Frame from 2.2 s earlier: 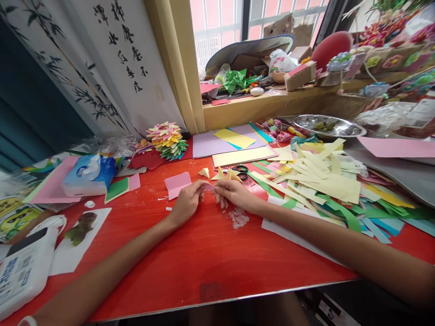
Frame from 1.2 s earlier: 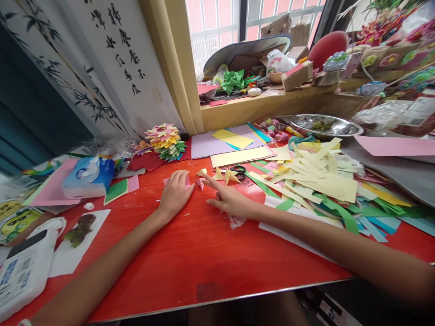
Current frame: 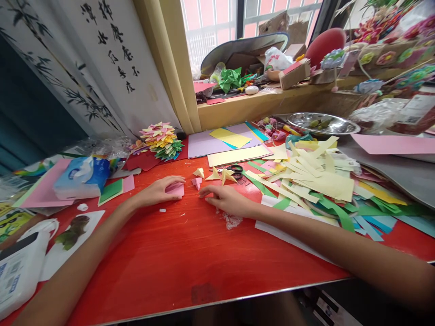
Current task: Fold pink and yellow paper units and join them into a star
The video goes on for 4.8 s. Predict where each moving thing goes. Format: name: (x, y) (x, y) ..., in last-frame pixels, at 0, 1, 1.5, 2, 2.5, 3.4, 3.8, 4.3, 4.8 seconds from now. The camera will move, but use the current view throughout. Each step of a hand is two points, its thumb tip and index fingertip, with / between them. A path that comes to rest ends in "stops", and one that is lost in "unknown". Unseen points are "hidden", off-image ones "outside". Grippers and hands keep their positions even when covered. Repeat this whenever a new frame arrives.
creased pink paper square: (176, 190) (173, 186) (173, 185) (174, 185) (174, 184) (176, 179) stops
left hand: (181, 196)/(186, 181) (176, 189)/(182, 186) (177, 187)/(182, 187) (178, 187)/(183, 184) (178, 186)/(183, 185) (183, 172)/(186, 170) (219, 153)/(220, 150) (218, 148)/(220, 148) (220, 149)/(223, 145)
right hand: (209, 199)/(199, 196) (209, 199)/(200, 198) (208, 199)/(200, 199) (209, 199)/(200, 199) (209, 200)/(200, 199) (208, 200)/(199, 198) (209, 201)/(200, 201) (210, 201)/(202, 205) (210, 202)/(202, 205)

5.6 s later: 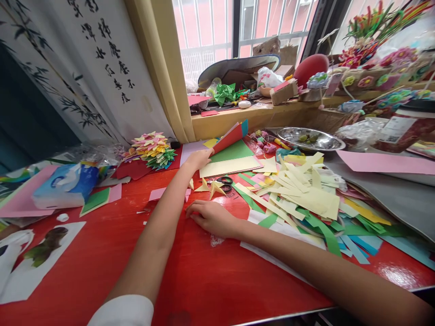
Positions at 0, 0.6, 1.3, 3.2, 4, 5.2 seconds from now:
narrow paper stack with pale yellow top: (230, 166) (234, 165) (233, 162) hidden (233, 157) (226, 167)
left hand: (212, 161)/(213, 154) (216, 176)/(217, 159) (215, 165)/(218, 164) unknown

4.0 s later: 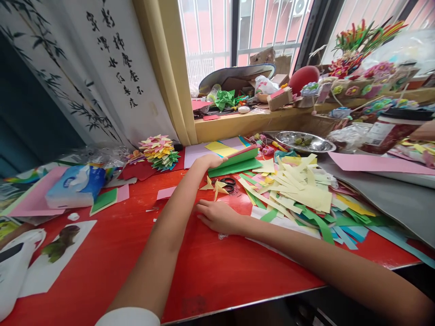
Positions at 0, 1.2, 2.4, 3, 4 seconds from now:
narrow paper stack with pale yellow top: (235, 158) (231, 167) stops
left hand: (228, 160)/(220, 161) (179, 183)/(180, 184) (165, 169)/(145, 160) (166, 170)/(148, 159) (148, 170)/(149, 168)

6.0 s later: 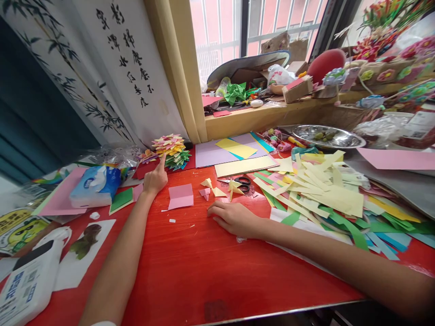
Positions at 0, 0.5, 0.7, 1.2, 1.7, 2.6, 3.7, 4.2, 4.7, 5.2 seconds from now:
folded pink paper unit: (205, 194) (205, 194) (205, 194) (209, 192) (209, 182) (201, 204) (206, 197) stops
folded yellow paper unit: (219, 192) (219, 192) (219, 192) (219, 192) (219, 192) (218, 197) (218, 199) (218, 205) stops
left hand: (163, 171)/(161, 155) (167, 154)/(174, 157) (198, 176)/(203, 178) (207, 188)/(212, 192) (212, 183)/(208, 189) (202, 200)/(201, 210) (196, 198)/(199, 187) (190, 208)/(187, 182) (188, 205)/(187, 185) (186, 201)/(187, 186)

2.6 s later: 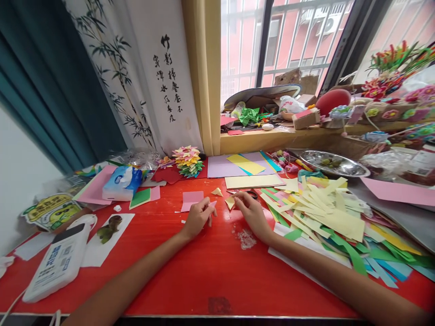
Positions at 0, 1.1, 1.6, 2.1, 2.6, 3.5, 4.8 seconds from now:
creased pink paper square: (192, 200) hidden (197, 199) (196, 200) (195, 200) (222, 214) (224, 212)
folded yellow paper unit: (230, 203) (228, 207) (228, 212) (228, 212) (228, 212) hidden hidden
left hand: (214, 205)/(212, 214) (209, 203)/(211, 194) (201, 211)/(201, 188) (200, 209)/(200, 191) (199, 205)/(201, 192) (213, 228)/(221, 228) (213, 214)/(217, 214)
right hand: (236, 199)/(233, 201) (234, 202)/(230, 199) (233, 207)/(226, 206) (232, 208)/(226, 208) (232, 209)/(225, 209) (227, 206)/(221, 211) (229, 204)/(222, 208)

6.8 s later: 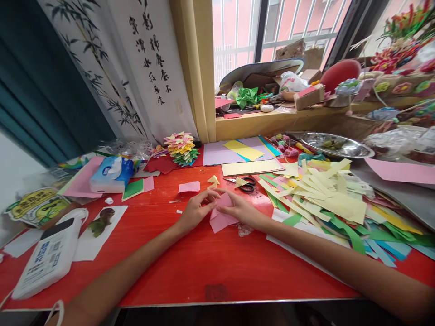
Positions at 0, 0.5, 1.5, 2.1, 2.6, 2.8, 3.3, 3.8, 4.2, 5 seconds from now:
creased pink paper square: (222, 214) (222, 214) (226, 203) (226, 201) (219, 207) (219, 208) stops
right hand: (219, 208)/(213, 191) (217, 207)/(218, 209) (223, 198)/(223, 200) (225, 194)/(223, 195) (224, 197)/(215, 188) (224, 199)/(213, 189) (223, 199)/(211, 193) (222, 196)/(213, 190) (221, 198)/(212, 199) (220, 200)/(220, 211)

